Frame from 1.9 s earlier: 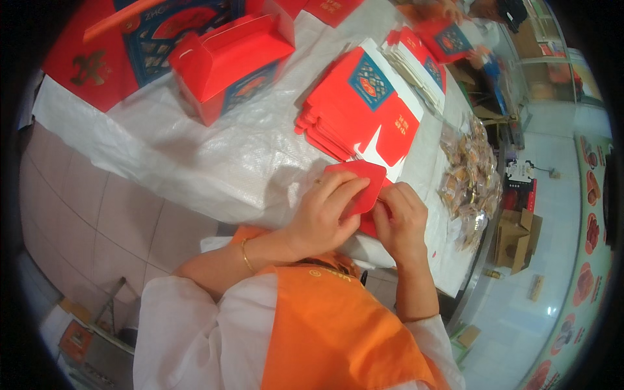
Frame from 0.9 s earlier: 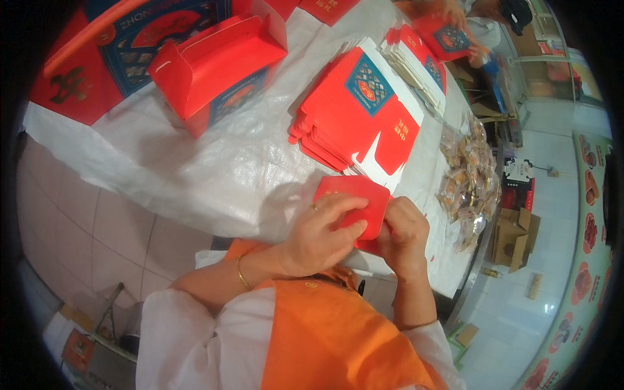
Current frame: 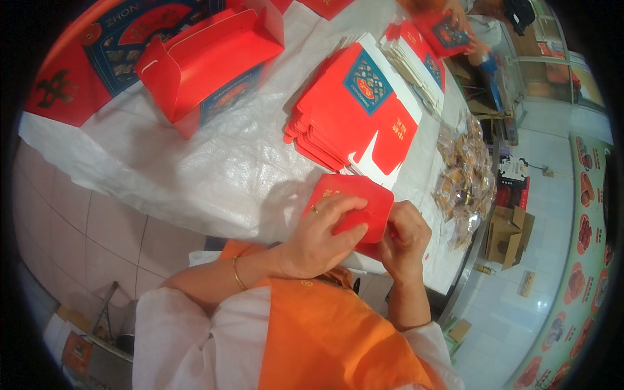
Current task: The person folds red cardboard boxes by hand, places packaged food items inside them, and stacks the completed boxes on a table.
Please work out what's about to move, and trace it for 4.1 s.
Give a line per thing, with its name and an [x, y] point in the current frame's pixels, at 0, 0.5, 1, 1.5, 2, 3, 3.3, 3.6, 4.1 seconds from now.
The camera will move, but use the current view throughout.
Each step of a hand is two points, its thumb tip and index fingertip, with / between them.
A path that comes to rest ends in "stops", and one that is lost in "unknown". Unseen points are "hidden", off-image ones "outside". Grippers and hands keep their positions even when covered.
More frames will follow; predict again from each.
small red gable box: [357, 211] [357, 209] [363, 215] [367, 221] [367, 223] [366, 221] [363, 218] [368, 216] [369, 215]
left hand: [349, 239]/[367, 228] [346, 236]/[360, 216] [331, 211]/[338, 193] [334, 204]/[341, 188] [346, 202]/[352, 188] [343, 193]/[347, 188] [343, 189]/[343, 182] [350, 192]/[345, 183] [340, 194]/[349, 182]
right hand: [380, 223]/[381, 216] [376, 218]/[382, 214] [365, 210]/[372, 208] [365, 216]/[367, 203] [364, 203]/[364, 198] [371, 211]/[373, 207] [368, 208]/[368, 205] [364, 209]/[364, 207] [365, 208]/[363, 206]

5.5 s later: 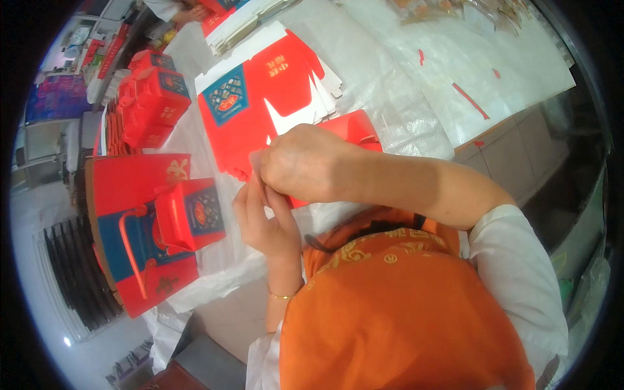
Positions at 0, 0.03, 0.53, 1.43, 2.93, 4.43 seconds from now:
small red gable box: [327, 151] [327, 152] [298, 167] [257, 190] [257, 190] [211, 222]
left hand: [268, 183]/[259, 175] [268, 183]/[260, 177] [279, 189]/[268, 180] [288, 172]/[277, 169] [282, 182]/[273, 171] [261, 220]/[213, 241]
right hand: [280, 184]/[276, 177] [279, 184]/[278, 177] [291, 173]/[289, 170] [316, 154]/[310, 153] [321, 148]/[305, 146] [266, 189]/[237, 166]

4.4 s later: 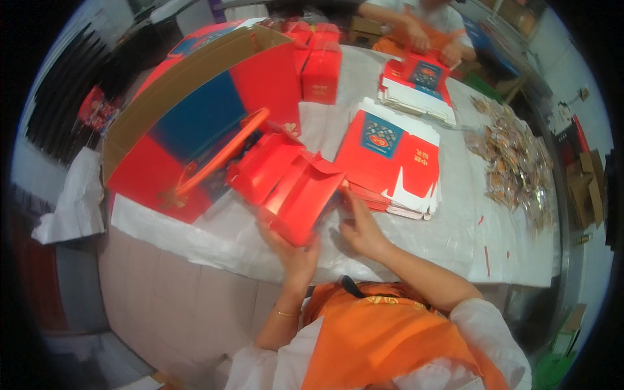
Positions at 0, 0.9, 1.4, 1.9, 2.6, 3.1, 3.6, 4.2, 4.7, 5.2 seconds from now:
small red gable box: [303, 202] [281, 193] [281, 193] [281, 193] [281, 193] [281, 193] [281, 193] [281, 193] [282, 191] [224, 164]
small red gable box: [265, 168] [265, 168] [265, 168] [265, 168] [265, 168] [265, 168] [265, 168] [265, 168] [265, 168] [191, 139]
large red and blue gift box with orange handle: [200, 127] [200, 127] [200, 127] [200, 127] [193, 120] [143, 151] [97, 181] [125, 167] stops
red and white flat box blank: [390, 156] [390, 156] [385, 154] [391, 152] [400, 147] [411, 154] [410, 163] [408, 164] [408, 169] [408, 169]
left hand: [315, 236]/[269, 215] [345, 197]/[335, 172] [342, 154]/[332, 136] [354, 148]/[351, 128] [146, 154]/[131, 144] [90, 207]/[79, 205] [66, 283]/[59, 286] [95, 205]/[82, 198] [288, 245]/[232, 214] [243, 199]/[193, 187]
right hand: [345, 218]/[348, 185] [393, 188]/[409, 154] [391, 195]/[406, 156] [397, 197]/[398, 157] [417, 190]/[412, 162] [424, 192]/[417, 167] [416, 212]/[403, 183] [406, 193]/[385, 164] [316, 215]/[326, 178] [258, 180]/[262, 152]

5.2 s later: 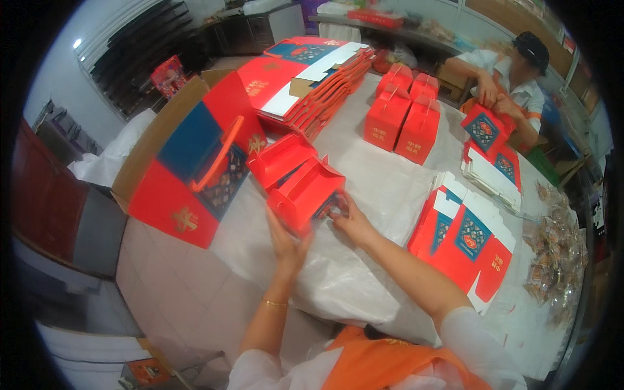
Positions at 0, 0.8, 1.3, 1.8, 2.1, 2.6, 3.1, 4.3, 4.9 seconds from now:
red and white flat box blank: [468, 249] [470, 254] [472, 237] [484, 242] [512, 267] [482, 282] [463, 292] [471, 304] [455, 292]
left hand: [312, 233]/[268, 206] [425, 273]/[439, 240] [432, 268]/[449, 234] [471, 259]/[481, 245] [506, 245]/[517, 207] [463, 240]/[469, 219] [445, 233]/[443, 235] [461, 246]/[462, 248] [441, 202]/[447, 224]
right hand: [333, 219]/[342, 191] [457, 294]/[480, 259] [458, 289]/[478, 254] [489, 274]/[490, 256] [519, 276]/[520, 259] [507, 271]/[512, 247] [502, 278]/[511, 254] [515, 296]/[508, 283] [496, 282]/[486, 267]

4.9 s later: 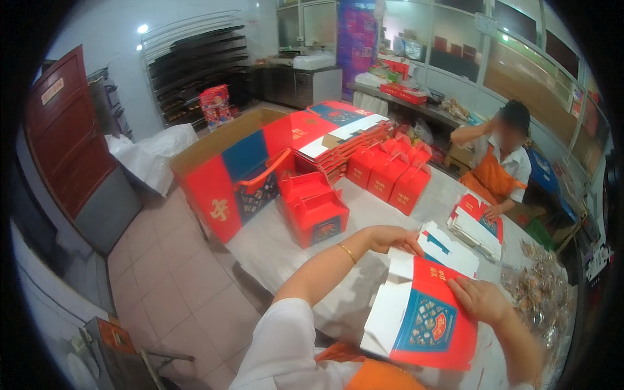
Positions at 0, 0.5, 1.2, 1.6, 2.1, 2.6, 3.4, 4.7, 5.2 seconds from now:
red and white flat box blank: [427, 310] [408, 289] [436, 328] [432, 338] [439, 341] [441, 337] [436, 338] [440, 320] [447, 322]
left hand: [417, 231]/[422, 253] [395, 227]/[423, 237] [358, 325]/[417, 262] [344, 343]/[423, 292] [366, 354]/[427, 304] [401, 344]/[430, 301] [397, 360]/[422, 296] [419, 311]/[437, 269] [420, 310]/[443, 267]
right hand: [463, 298]/[452, 281] [432, 303]/[433, 291] [449, 317]/[457, 301] [453, 329]/[463, 308] [460, 347]/[471, 324] [438, 371]/[440, 355] [413, 363]/[401, 330] [486, 317]/[501, 271] [468, 343]/[479, 316]

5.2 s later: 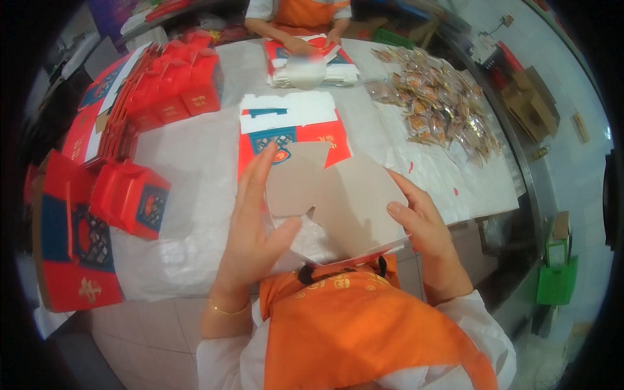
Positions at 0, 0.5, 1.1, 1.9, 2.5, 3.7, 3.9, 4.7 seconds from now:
red and white flat box blank: [336, 207] [329, 186] [327, 210] [338, 218] [340, 216] [344, 200] [340, 199] [327, 203]
left hand: [289, 219]/[273, 149] [238, 218]/[246, 141] [317, 248]/[265, 157] [329, 238]/[284, 152] [319, 254]/[317, 185] [326, 267]/[325, 193] [314, 237]/[299, 187] [301, 213]/[284, 157]
right hand: [387, 211]/[376, 165] [389, 135]/[372, 144] [374, 163]/[335, 165] [377, 235]/[347, 219] [366, 215]/[347, 206] [366, 165]/[361, 143] [383, 175]/[381, 153] [363, 207]/[355, 182]

